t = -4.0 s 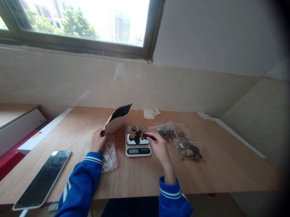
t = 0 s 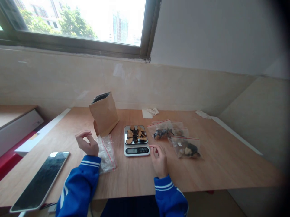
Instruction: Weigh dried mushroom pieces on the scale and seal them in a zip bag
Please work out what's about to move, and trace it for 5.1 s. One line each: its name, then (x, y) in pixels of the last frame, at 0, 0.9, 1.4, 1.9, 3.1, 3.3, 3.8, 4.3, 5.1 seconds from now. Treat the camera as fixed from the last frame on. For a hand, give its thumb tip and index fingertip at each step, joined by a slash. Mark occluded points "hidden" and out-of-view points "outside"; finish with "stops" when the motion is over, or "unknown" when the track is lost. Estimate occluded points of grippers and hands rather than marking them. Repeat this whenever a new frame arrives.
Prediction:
clear zip bag with red seal: (106, 154) (110, 154) (119, 158) (120, 145) (116, 139) stops
bunch of dried mushroom pieces: (137, 140) (137, 140) (137, 140) hidden (140, 137) (137, 133) (135, 135) (131, 141) (137, 133)
left hand: (87, 134)/(88, 132) (111, 150)/(110, 144) (121, 158)/(114, 142) (111, 141)/(110, 137) (111, 136)/(109, 130) (111, 137)/(110, 131) (111, 136)/(110, 131) (108, 137)/(108, 132) (108, 136)/(108, 131)
right hand: (153, 148)/(149, 147) (127, 158)/(125, 150) (119, 156)/(122, 159) (139, 139)/(134, 145) (143, 136)/(142, 133) (137, 131)/(136, 128) (139, 131)/(133, 130) (133, 145)/(127, 142) (139, 133)/(136, 130)

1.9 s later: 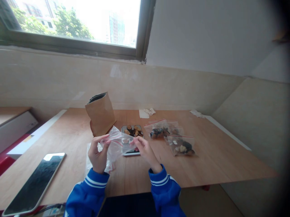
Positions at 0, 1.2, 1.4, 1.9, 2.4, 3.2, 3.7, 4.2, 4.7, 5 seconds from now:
clear zip bag with red seal: (116, 145) (113, 139) (113, 140) (113, 140) (113, 140) (113, 140) (111, 143) (111, 140) stops
bunch of dried mushroom pieces: hidden (136, 136) (134, 133) (132, 135) (128, 141) (134, 133) (118, 133) hidden hidden hidden
left hand: (108, 140)/(106, 137) (107, 137)/(105, 131) (108, 137)/(106, 131) (108, 137)/(106, 132) (104, 137)/(104, 132) (105, 137)/(105, 132) (107, 141)/(106, 134) (102, 138)/(102, 133) stops
right hand: (135, 138)/(130, 145) (140, 135)/(138, 133) (133, 130)/(133, 127) (135, 131)/(130, 130) (130, 145)/(124, 141) (136, 132)/(132, 130) (119, 134)/(116, 131) (128, 129)/(126, 123) (124, 134)/(124, 131) (128, 130)/(125, 129)

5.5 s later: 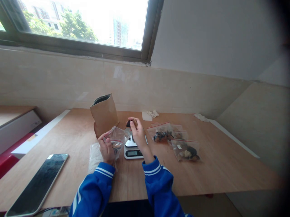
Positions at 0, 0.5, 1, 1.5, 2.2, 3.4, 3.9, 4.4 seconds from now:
bunch of dried mushroom pieces: (130, 124) (120, 129) hidden hidden hidden hidden hidden hidden
tan dried mushroom slice: hidden (137, 137) hidden hidden (128, 126) hidden hidden hidden
pair of dried mushroom slices: (142, 133) (142, 133) (142, 133) (142, 133) (142, 133) (142, 133) (143, 132) (130, 130)
right hand: (132, 122)/(129, 120) (118, 132)/(117, 123) (129, 127)/(124, 127) (128, 138)/(127, 133) (133, 130)/(129, 126) (124, 128)/(118, 123) (142, 134)/(142, 130) (131, 132)/(129, 128)

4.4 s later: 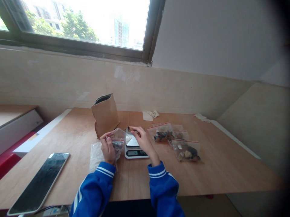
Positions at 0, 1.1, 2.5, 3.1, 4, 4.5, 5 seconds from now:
clear zip bag with red seal: (116, 143) (114, 143) (131, 148) (136, 154) (138, 156) stops
left hand: (108, 138)/(110, 134) (100, 139)/(104, 134) (116, 140)/(116, 140) (123, 144)/(124, 146) (124, 146)/(125, 147) (125, 146)/(125, 147) (127, 148)/(126, 148)
right hand: (132, 132)/(130, 128) (123, 141)/(127, 132) (147, 140)/(139, 140) (154, 146)/(150, 146) (156, 148)/(153, 148) (156, 148)/(153, 149) (154, 149)/(153, 148)

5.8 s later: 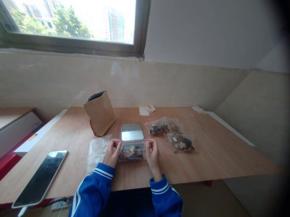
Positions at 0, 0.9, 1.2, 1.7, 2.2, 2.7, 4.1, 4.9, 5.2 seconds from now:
left hand: (121, 143)/(121, 143) (121, 143)/(122, 142) (122, 144)/(122, 143) (122, 144)/(122, 143) (122, 144)/(122, 143) (122, 144)/(122, 145) (125, 147)/(124, 148) (127, 148)/(127, 149) (127, 148)/(127, 150)
right hand: (147, 143)/(147, 142) (143, 144)/(141, 142) (143, 143)/(142, 143) (145, 143)/(142, 143) (143, 144)/(142, 145) (143, 144)/(142, 144) (140, 146)/(139, 146) (137, 147)/(136, 148) (137, 147)/(136, 147)

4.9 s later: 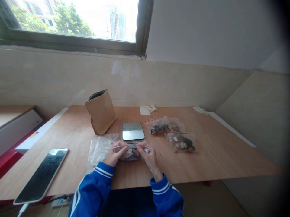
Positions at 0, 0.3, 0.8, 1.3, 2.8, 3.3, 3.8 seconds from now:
clear zip bag with red seal: (131, 152) (131, 152) (132, 153) (131, 154) (132, 153) (165, 140) hidden
left hand: (128, 147)/(128, 148) (128, 147)/(128, 149) (129, 149)/(129, 148) (130, 148)/(129, 148) (124, 140)/(132, 147) (99, 129)/(101, 124) (105, 130)/(97, 122)
right hand: (138, 146)/(137, 147) (138, 146)/(137, 146) (138, 146)/(135, 147) (136, 148)/(135, 149) (141, 145)/(138, 149) (179, 131)/(168, 134) unknown

